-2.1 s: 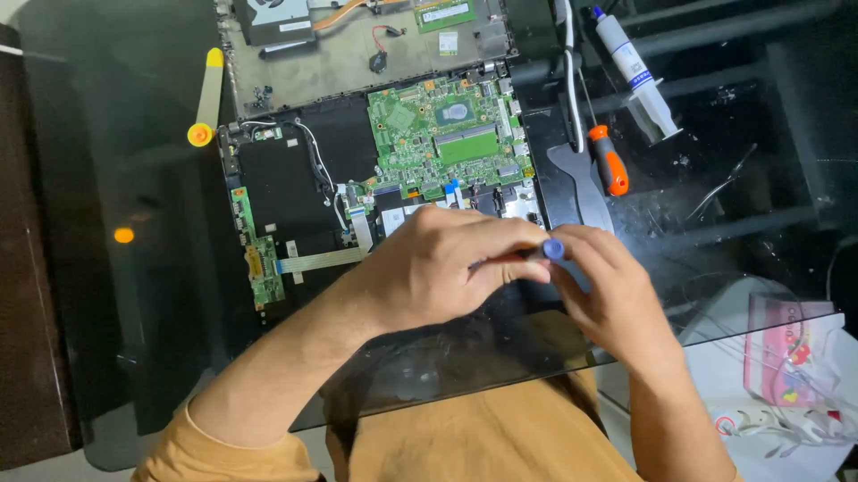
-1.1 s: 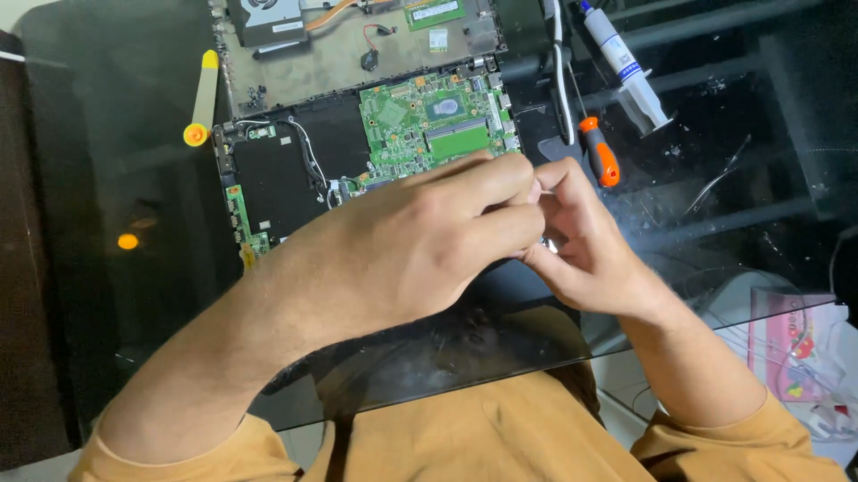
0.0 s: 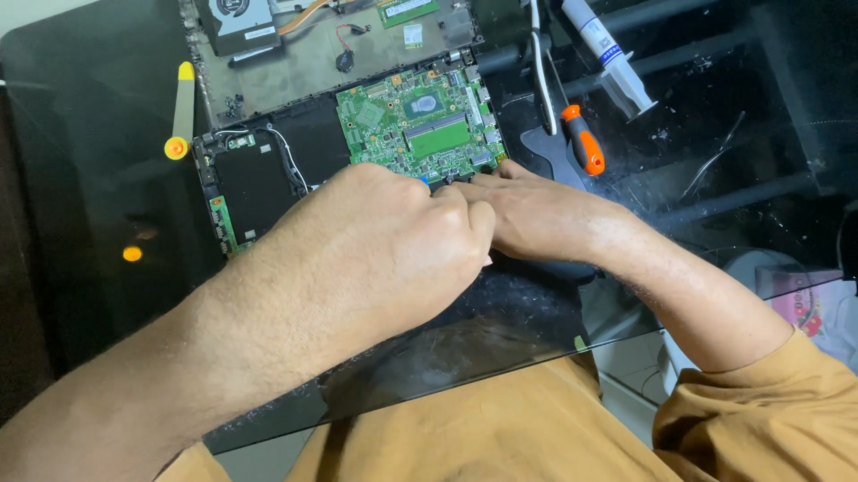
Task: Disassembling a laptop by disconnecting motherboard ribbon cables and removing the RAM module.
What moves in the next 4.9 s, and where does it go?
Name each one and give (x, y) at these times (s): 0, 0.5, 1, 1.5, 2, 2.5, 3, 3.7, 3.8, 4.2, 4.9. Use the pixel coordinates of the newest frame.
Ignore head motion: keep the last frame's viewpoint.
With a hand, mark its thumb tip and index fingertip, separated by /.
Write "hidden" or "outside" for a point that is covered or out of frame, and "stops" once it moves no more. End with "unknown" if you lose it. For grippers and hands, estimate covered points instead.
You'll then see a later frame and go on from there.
black precision screwdriver with yellow tape: hidden hidden (317, 227) (188, 178) (142, 139) (139, 138) (174, 142) (300, 184) (303, 184) (333, 198) (332, 214)
narrow white ribbon cable with tiny circuit board: hidden hidden hidden (421, 193) (300, 44) (299, 45) (293, 41) stops
left hand: (430, 222)/(433, 245) (420, 213)/(420, 236) (230, 204)/(220, 226) (98, 202)/(131, 221) (68, 193)/(112, 211) (75, 187)/(119, 222) (97, 184)/(144, 215) (227, 196)/(251, 222) (232, 198)/(255, 223) (263, 203)/(285, 234) (292, 220)/(298, 236)
right hand: (479, 233)/(467, 230) (481, 237)/(485, 240) (473, 245)/(476, 248) (430, 182)/(413, 180) (297, 32)/(310, 30) (284, 48)/(303, 52) (271, 14)/(280, 11) (410, 132)/(406, 122) (410, 126)/(409, 118) (380, 178)/(362, 190) (379, 196)/(364, 199)

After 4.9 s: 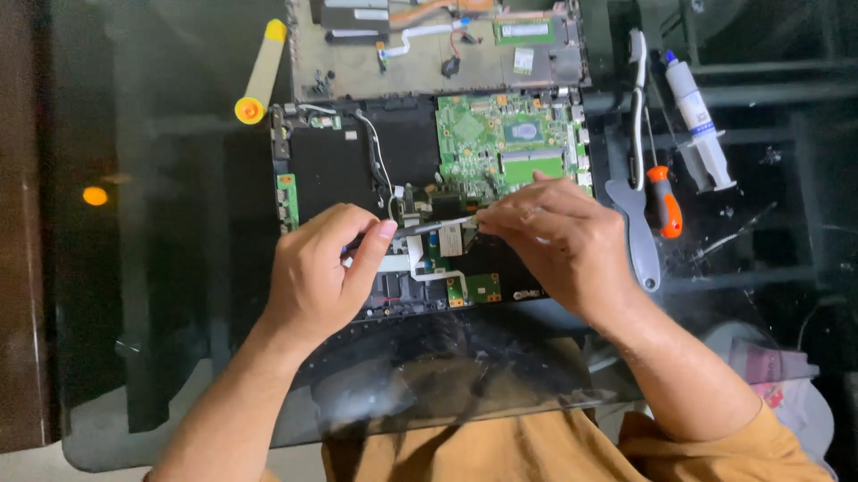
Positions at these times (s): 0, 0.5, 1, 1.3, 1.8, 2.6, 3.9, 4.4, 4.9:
black precision screwdriver with yellow tape: (429, 226) (286, 112) (320, 153) (319, 149) (361, 162) (379, 174) (441, 242) (438, 218) (452, 209)
left hand: (389, 226)/(383, 241) (253, 162)/(287, 174) (322, 223)/(330, 209) (323, 213)/(326, 203) (334, 199)/(328, 198) (352, 208)/(344, 203) (410, 228)/(415, 210) (407, 201)/(406, 205) (435, 216)/(434, 193)
right hand: (488, 221)/(477, 221) (612, 219)/(615, 216) (612, 293)/(618, 261) (591, 286)/(591, 263) (512, 302)/(503, 264) (460, 226)/(450, 198) (477, 209)/(473, 204) (479, 228)/(476, 203) (476, 231)/(473, 201)

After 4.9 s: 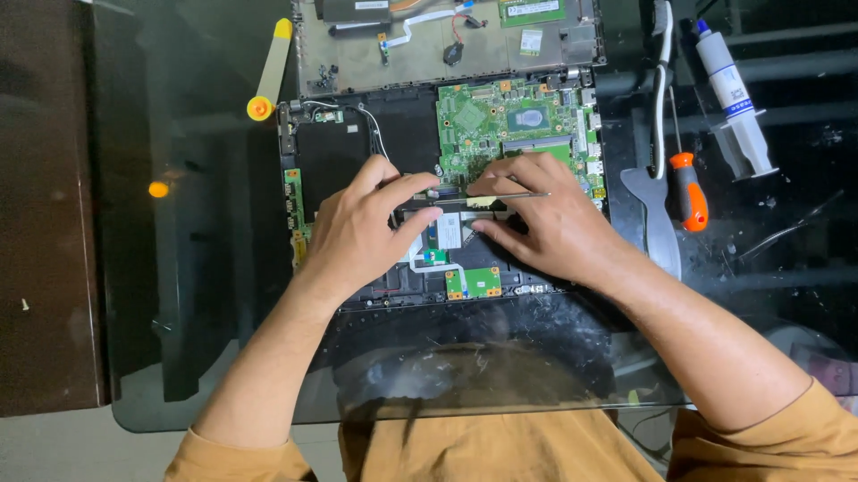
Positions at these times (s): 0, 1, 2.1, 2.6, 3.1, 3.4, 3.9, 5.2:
black precision screwdriver with yellow tape: (450, 201) (428, 198) (476, 247) (472, 267) (484, 281) (484, 267) (473, 247) (425, 204)
left hand: (432, 208)/(433, 185) (412, 189)/(424, 203) (434, 217)/(434, 205) (427, 229)/(430, 208) (450, 249)/(433, 202) (449, 239)/(435, 197) (425, 222)/(430, 206) (401, 198)/(414, 184)
right hand: (476, 223)/(473, 193) (476, 228)/(471, 195) (471, 225)/(467, 198) (471, 227)/(466, 198) (468, 232)/(463, 201) (469, 229)/(463, 203) (468, 229)/(464, 193) (446, 207)/(438, 192)

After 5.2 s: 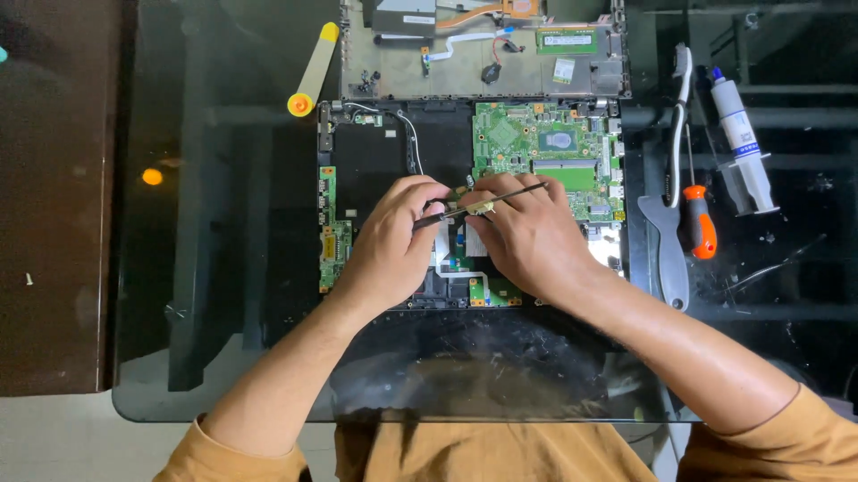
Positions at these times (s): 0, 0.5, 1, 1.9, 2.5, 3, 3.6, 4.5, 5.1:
black precision screwdriver with yellow tape: (459, 212) (463, 213) (462, 213) (462, 219) (446, 213) (494, 256) (498, 253) (496, 218) (474, 265)
wide black and white ribbon cable with blue tip: (475, 236) (472, 241) (472, 236) (481, 244) (478, 273) (479, 274) (480, 272) (481, 271) (489, 245)
left hand: (437, 204)/(447, 192) (440, 207)/(447, 192) (441, 212)/(449, 196) (439, 208)/(447, 193) (435, 214)/(450, 199) (464, 229)/(468, 217) (473, 229)/(469, 219) (469, 222)/(469, 218) (480, 252)/(483, 250)
right hand: (475, 217)/(469, 202) (470, 224)/(472, 214) (476, 218)/(473, 209) (464, 253)/(488, 197) (475, 342)/(486, 284) (482, 331)/(490, 291) (488, 328)/(491, 300) (496, 325)/(494, 294) (540, 263)/(544, 235)

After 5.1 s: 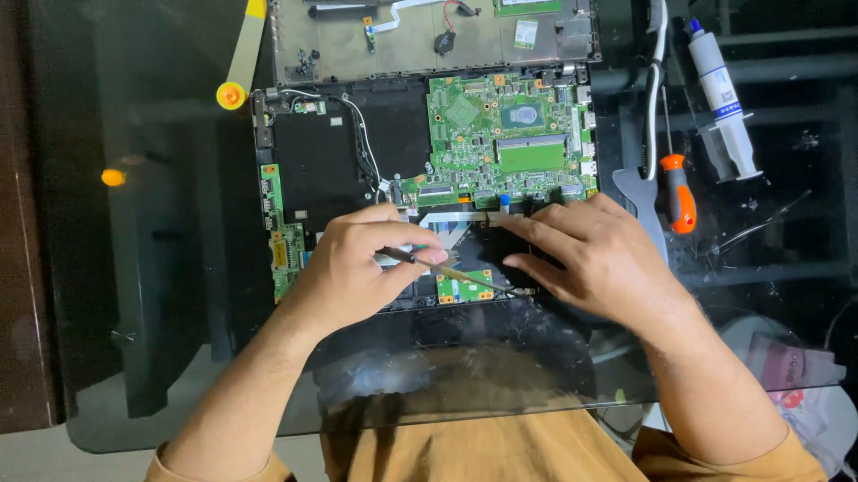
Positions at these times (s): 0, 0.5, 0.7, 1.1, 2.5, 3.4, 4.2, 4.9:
black precision screwdriver with yellow tape: (432, 266) (446, 309) (448, 311) (447, 310) (378, 238) (359, 197) (417, 233) (415, 226)
wide black and white ribbon cable with blue tip: (446, 244) (444, 267) (444, 267) (444, 268) (436, 235) (436, 235) (440, 210) (432, 215)
left hand: (437, 253)/(441, 250) (437, 278)/(439, 278) (438, 277)/(440, 280) (439, 277)/(443, 278) (378, 217)/(389, 214) (344, 207)/(316, 215) (399, 273)/(384, 228) (395, 239)/(377, 231)
right hand: (504, 258)/(507, 226) (488, 269)/(487, 225) (486, 277)/(484, 228) (490, 262)/(486, 231) (572, 195)/(577, 175) (478, 314)/(474, 273) (446, 313)/(425, 242) (434, 291)/(421, 260)

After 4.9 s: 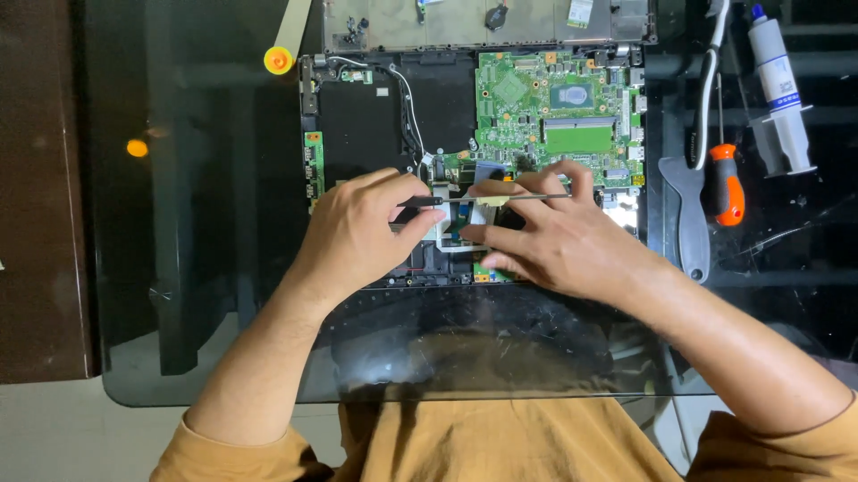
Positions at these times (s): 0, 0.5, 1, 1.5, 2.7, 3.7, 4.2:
black precision screwdriver with yellow tape: (461, 201) (443, 178) (438, 173) (434, 171) (333, 93) (332, 95) (340, 96)
wide black and white ribbon cable with blue tip: (487, 187) (477, 200) (476, 198) (479, 205) hidden hidden hidden
left hand: (440, 213)/(423, 204) (426, 200)/(410, 197) (418, 191)/(414, 193) (412, 187)/(410, 189) (350, 144)/(329, 169) (349, 145)/(331, 168) (361, 151)/(333, 169)
right hand: (478, 267)/(466, 235) (476, 235)/(458, 240) (476, 240)/(451, 240) (464, 244)/(465, 236) (452, 190)/(449, 178) (459, 186)/(451, 187) (450, 189)/(440, 185)

